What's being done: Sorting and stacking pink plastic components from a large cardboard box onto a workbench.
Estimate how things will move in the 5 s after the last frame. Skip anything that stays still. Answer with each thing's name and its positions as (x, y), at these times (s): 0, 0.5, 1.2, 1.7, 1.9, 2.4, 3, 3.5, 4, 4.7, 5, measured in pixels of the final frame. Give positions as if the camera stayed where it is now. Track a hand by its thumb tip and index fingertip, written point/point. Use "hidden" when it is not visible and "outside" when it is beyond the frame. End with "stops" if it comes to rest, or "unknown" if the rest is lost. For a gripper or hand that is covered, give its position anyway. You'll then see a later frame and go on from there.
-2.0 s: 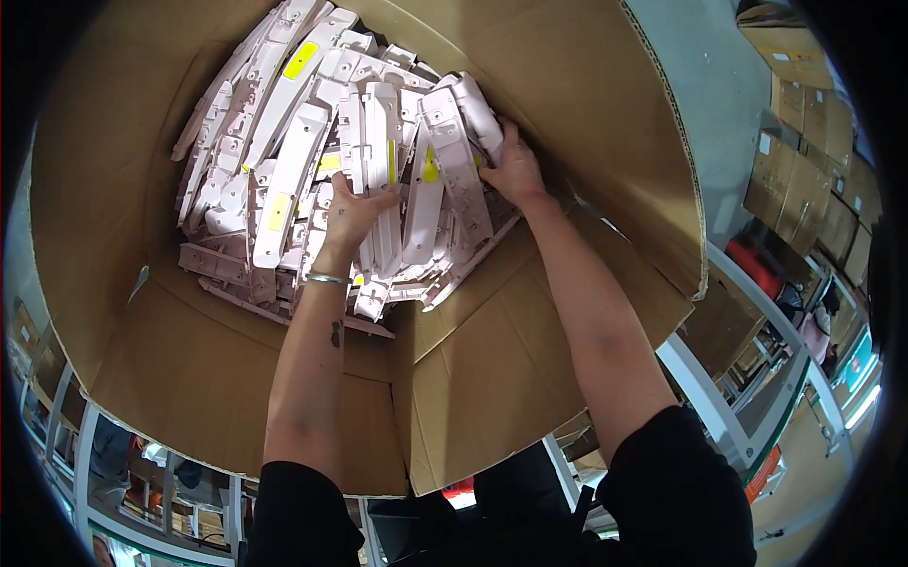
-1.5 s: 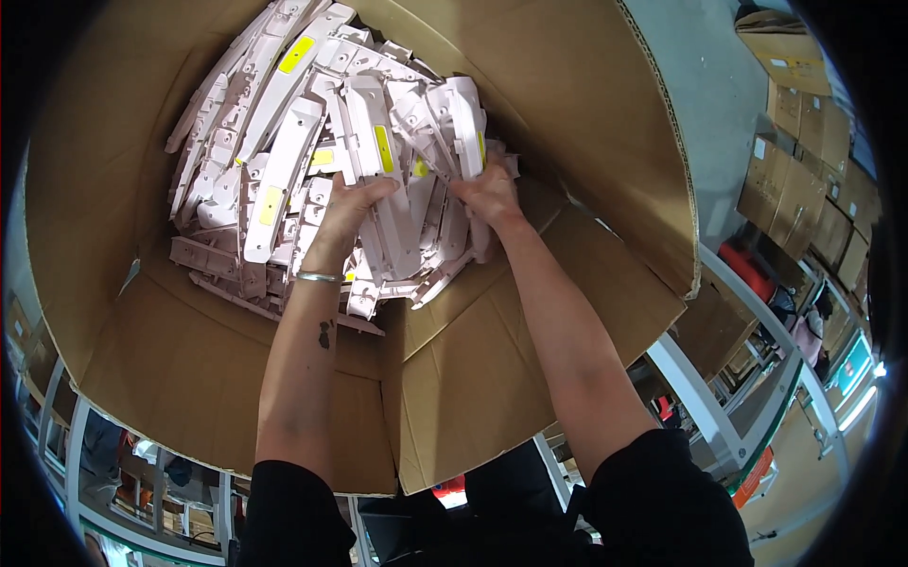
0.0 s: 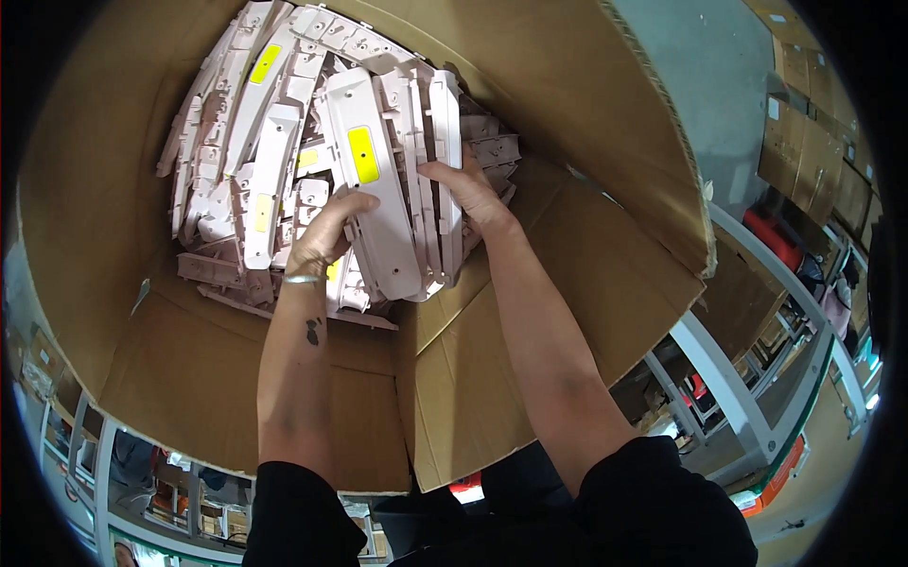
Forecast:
bundle of pink plastic components: (394, 181) (382, 479) (804, 496) (804, 378) (807, 374) (808, 376) (806, 367) (809, 406) (809, 406) hidden hidden
left hand: (368, 200)/(375, 196) (312, 522)/(321, 486) unknown
right hand: (423, 167)/(436, 143) outside/(539, 406) (805, 505)/(812, 480) (811, 392)/(795, 377) (806, 393)/(796, 388) (813, 384)/(809, 395) (812, 394)/(813, 397) (780, 501)/(793, 491) (567, 559)/(567, 548) (431, 131)/(415, 109) (441, 140)/(427, 119)

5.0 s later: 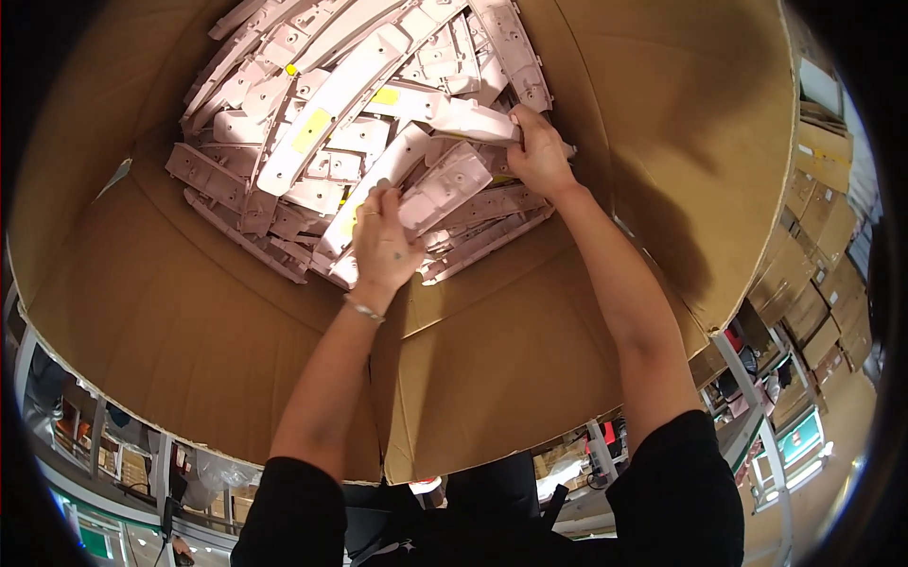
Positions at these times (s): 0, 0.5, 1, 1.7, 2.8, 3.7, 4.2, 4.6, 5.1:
bundle of pink plastic components: (418, 191) (411, 190) (423, 196) (429, 202) (330, 138) (408, 55) (385, 72) (482, 88) (486, 82)
left hand: (413, 236)/(394, 185) (378, 241)/(349, 211) (377, 213)/(348, 164) (393, 232)/(356, 179) (314, 144)/(313, 101) (419, 38)/(410, 38) (327, 96)/(390, 65) (464, 106)/(478, 104) (477, 86)/(481, 85)
right hand: (519, 141)/(516, 116) (495, 187)/(499, 131) (498, 209)/(483, 181) (496, 236)/(473, 200) (349, 128)/(346, 121) (441, 21)/(449, 27) (406, 38)/(427, 24) (485, 69)/(503, 32) (488, 70)/(512, 30)

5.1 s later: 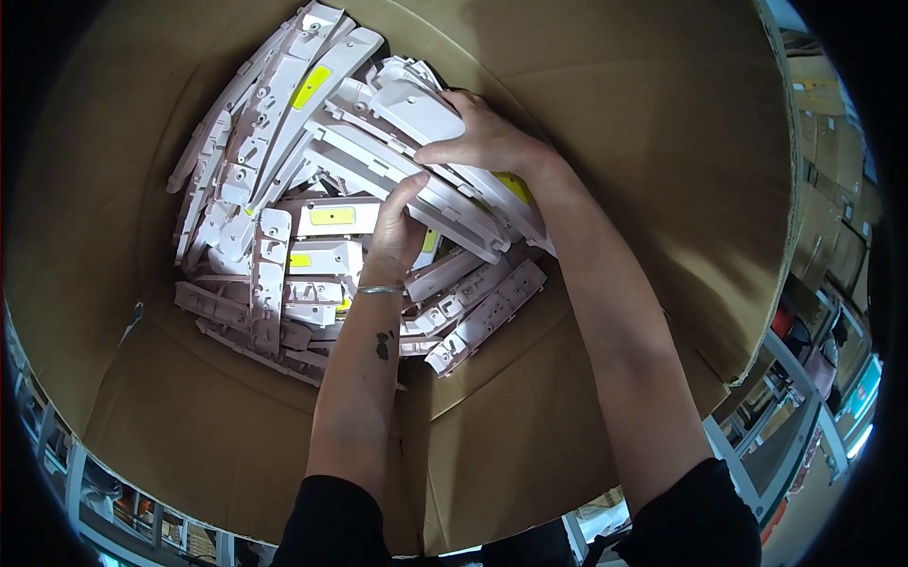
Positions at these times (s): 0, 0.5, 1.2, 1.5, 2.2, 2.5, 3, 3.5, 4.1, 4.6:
bundle of pink plastic components: (433, 163) (444, 207) hidden hidden (707, 564) (706, 542) stops
left hand: (419, 177)/(430, 168) (410, 204)/(424, 197) unknown
right hand: (423, 156)/(443, 95) (435, 171)/(447, 126) unknown

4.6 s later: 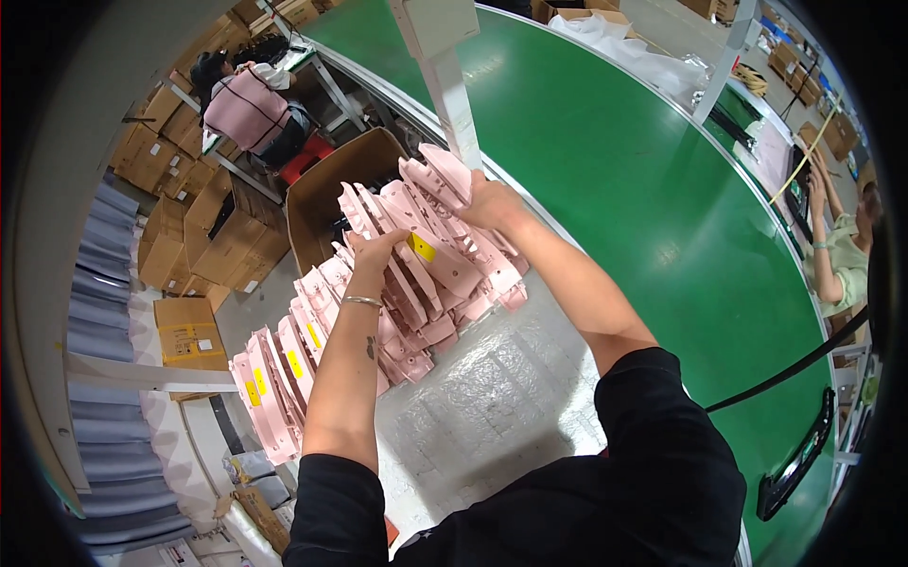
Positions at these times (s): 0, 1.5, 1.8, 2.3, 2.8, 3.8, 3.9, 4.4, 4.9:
bundle of pink plastic components: (423, 241) (423, 251) (434, 242) (444, 236) (440, 241) (403, 511) (403, 511) hidden hidden
left hand: (404, 232)/(365, 229) (396, 246)/(346, 221) (419, 222)/(394, 206) (439, 231)/(409, 207) (418, 234)/(390, 209) outside/(470, 566) outside outside outside
right hand: (462, 215)/(479, 181) (426, 205)/(439, 184) (430, 202)/(448, 172) (465, 199)/(491, 190) (480, 202)/(502, 183) (442, 558)/(433, 556) (443, 566)/(435, 564) outside outside/(449, 565)

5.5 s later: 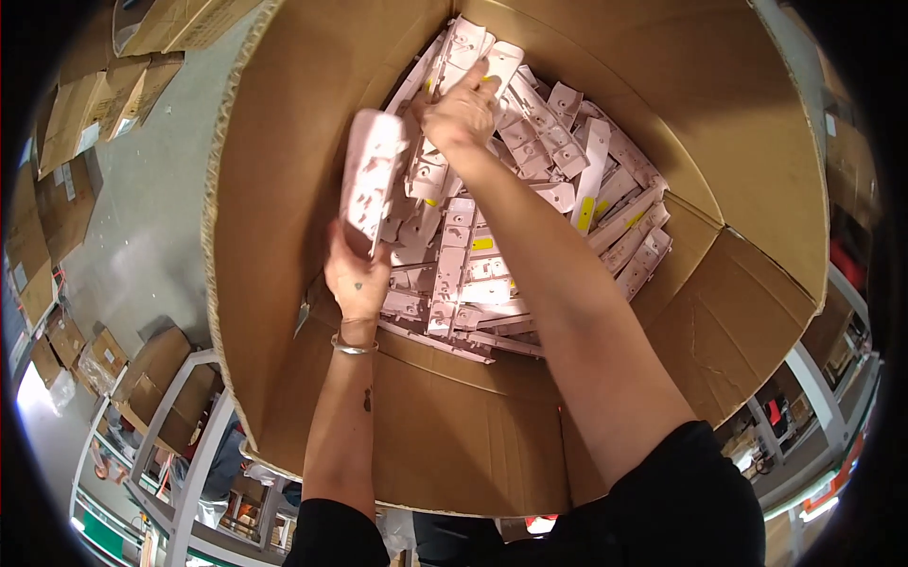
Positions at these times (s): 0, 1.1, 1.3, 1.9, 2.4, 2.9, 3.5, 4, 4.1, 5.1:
bundle of pink plastic components: (409, 149) (463, 135) (456, 140) (450, 169) (457, 173) (443, 171) (514, 116) (557, 179) (614, 248) hidden
left hand: (384, 238)/(345, 209) (418, 130)/(401, 98) (447, 117)/(418, 88) (445, 187)/(411, 160) (437, 172)/(400, 142) (411, 193)/(418, 183) (509, 114)/(512, 115) (515, 176)/(507, 170) (546, 261)/(527, 231) unknown
right hand: (419, 100)/(494, 67) (502, 173)/(513, 166) (469, 142)/(478, 148) (462, 160)/(487, 147) (465, 167)/(490, 161) (464, 166)/(466, 145) (502, 85)/(501, 80) (566, 161)/(537, 118) (644, 240)/(579, 147) unknown

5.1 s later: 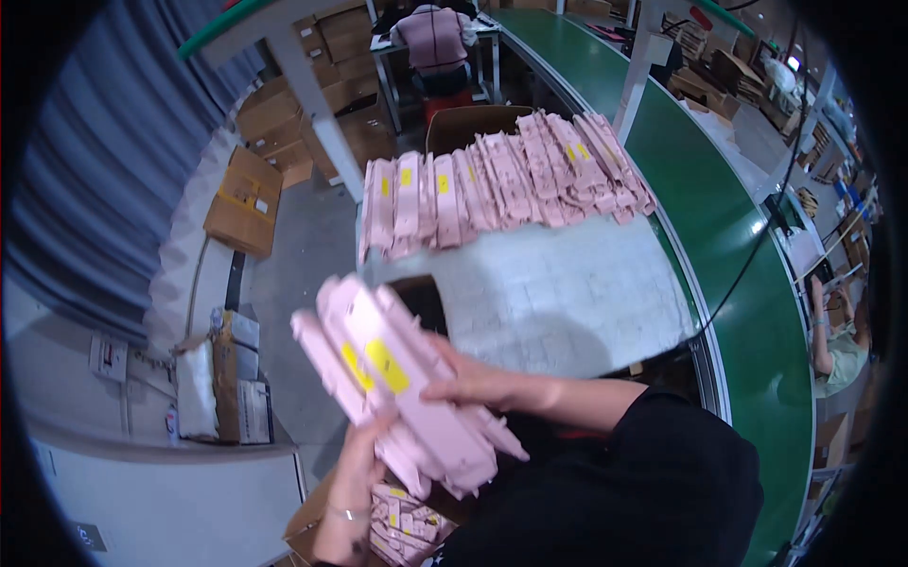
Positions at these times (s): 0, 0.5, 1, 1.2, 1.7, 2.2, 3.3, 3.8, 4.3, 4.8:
bundle of pink plastic components: (404, 386) (477, 167) (471, 174) (470, 165) (372, 294) hidden hidden hidden hidden hidden
bundle of pink plastic components: hidden hidden hidden hidden hidden outside (431, 552) (434, 550) (423, 552) (417, 555)
left hand: (392, 406)/(398, 391) (458, 170)/(448, 177) (448, 181)/(415, 169) (446, 183)/(418, 164) (396, 494)/(393, 491) (432, 544)/(433, 543) (460, 522)/(473, 535) (451, 528)/(462, 537) (447, 528)/(455, 530) (430, 541)/(436, 543)
right hand: (423, 393)/(411, 336) (473, 161)/(480, 165) (485, 162)/(501, 147) (472, 163)/(486, 141) (400, 430)/(385, 428) (423, 512)/(421, 510) (441, 538)/(429, 537) (435, 549)/(432, 544) (422, 552)/(416, 547) (422, 542)/(415, 540)

